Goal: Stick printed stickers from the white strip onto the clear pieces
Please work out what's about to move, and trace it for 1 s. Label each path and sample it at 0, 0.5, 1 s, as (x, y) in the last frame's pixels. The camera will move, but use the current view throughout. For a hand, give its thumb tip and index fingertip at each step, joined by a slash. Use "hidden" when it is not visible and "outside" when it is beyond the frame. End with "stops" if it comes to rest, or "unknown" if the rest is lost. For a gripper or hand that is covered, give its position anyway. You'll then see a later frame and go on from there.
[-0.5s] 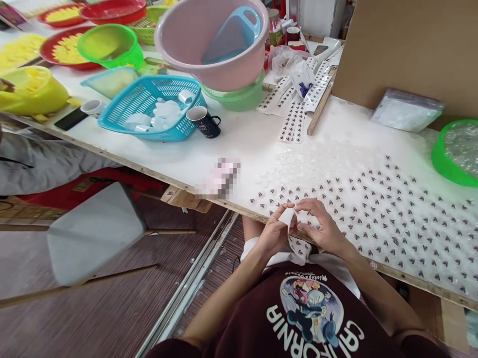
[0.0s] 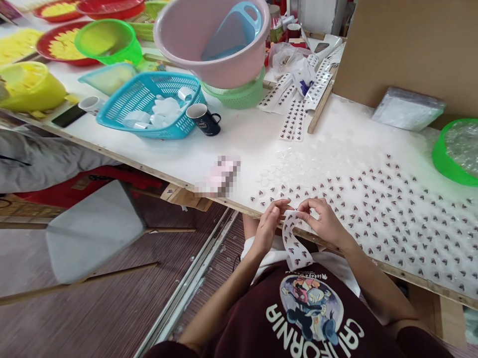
white strip of printed stickers: (293, 244) (292, 237) (295, 233)
left hand: (282, 207)/(291, 204) (290, 211)/(291, 214) (293, 214)/(290, 222)
right hand: (295, 213)/(298, 216) (299, 217)/(301, 216) (308, 212)/(308, 215)

